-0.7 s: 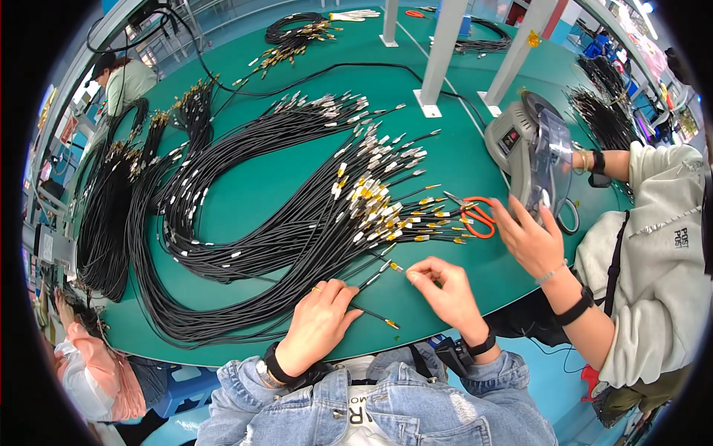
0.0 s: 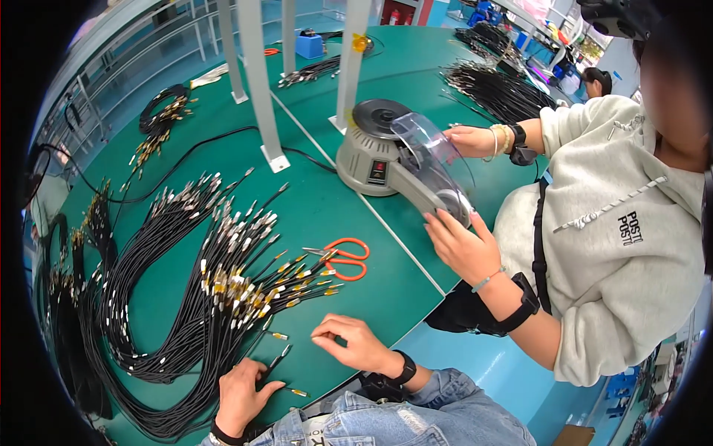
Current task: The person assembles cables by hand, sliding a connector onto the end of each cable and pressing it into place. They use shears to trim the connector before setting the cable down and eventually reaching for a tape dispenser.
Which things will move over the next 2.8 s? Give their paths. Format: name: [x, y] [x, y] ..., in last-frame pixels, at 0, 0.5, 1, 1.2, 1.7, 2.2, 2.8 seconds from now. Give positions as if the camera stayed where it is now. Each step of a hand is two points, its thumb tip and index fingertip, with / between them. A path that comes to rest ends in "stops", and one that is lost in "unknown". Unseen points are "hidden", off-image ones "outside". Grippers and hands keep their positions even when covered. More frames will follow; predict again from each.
left hand: [278, 385]/[263, 375] [270, 376]/[258, 373] [264, 372]/[256, 373] [261, 370]/[254, 373] [262, 370]/[254, 368] [269, 373]/[259, 368] [272, 377]/[261, 372]

